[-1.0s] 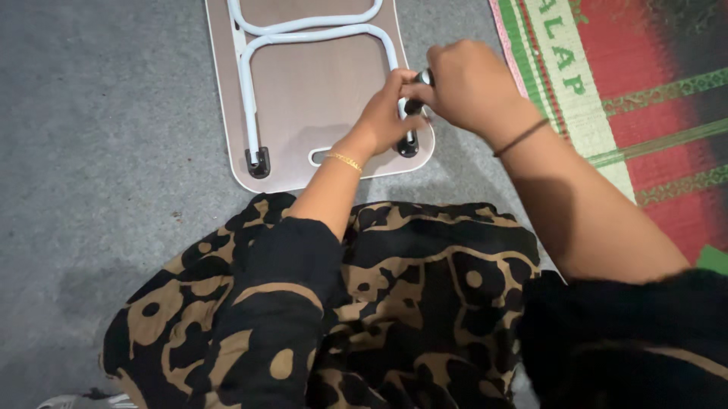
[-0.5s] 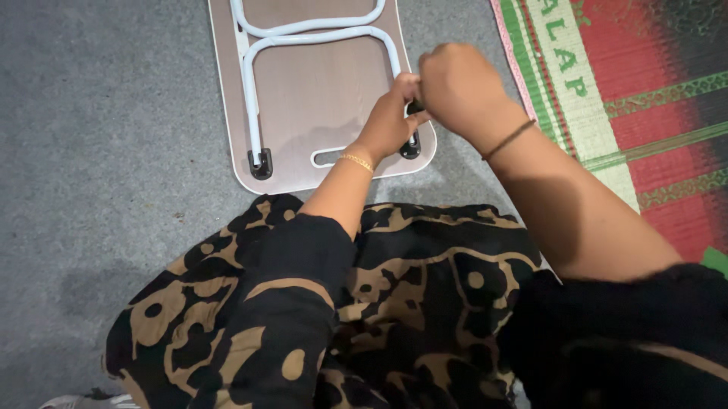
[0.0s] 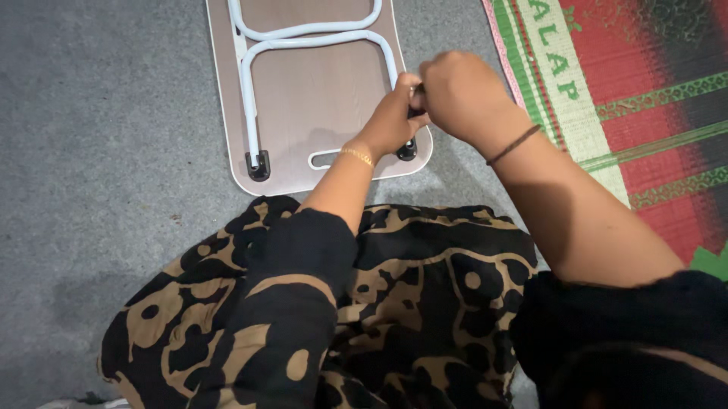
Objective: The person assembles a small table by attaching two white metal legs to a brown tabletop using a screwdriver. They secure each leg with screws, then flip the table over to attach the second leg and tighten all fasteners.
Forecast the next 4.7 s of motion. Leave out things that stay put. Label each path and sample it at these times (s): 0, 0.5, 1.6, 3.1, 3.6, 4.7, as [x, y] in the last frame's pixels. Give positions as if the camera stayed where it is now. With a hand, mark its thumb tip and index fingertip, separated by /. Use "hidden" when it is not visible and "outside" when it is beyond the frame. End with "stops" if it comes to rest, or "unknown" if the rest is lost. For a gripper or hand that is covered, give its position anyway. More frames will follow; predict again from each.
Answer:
black-handled screwdriver: [417, 102] [420, 107] [414, 110] [423, 114] [428, 125] [381, 195]
left hand: [435, 117]/[421, 88] [421, 118]/[425, 102] [412, 125]/[415, 83] [418, 126]/[418, 99] [328, 145]/[316, 114] [357, 208]/[357, 190]
right hand: [414, 93]/[432, 84] [419, 100]/[443, 85] [400, 95]/[440, 88] [426, 132]/[429, 86] [424, 87]/[475, 96] [385, 209]/[394, 194]

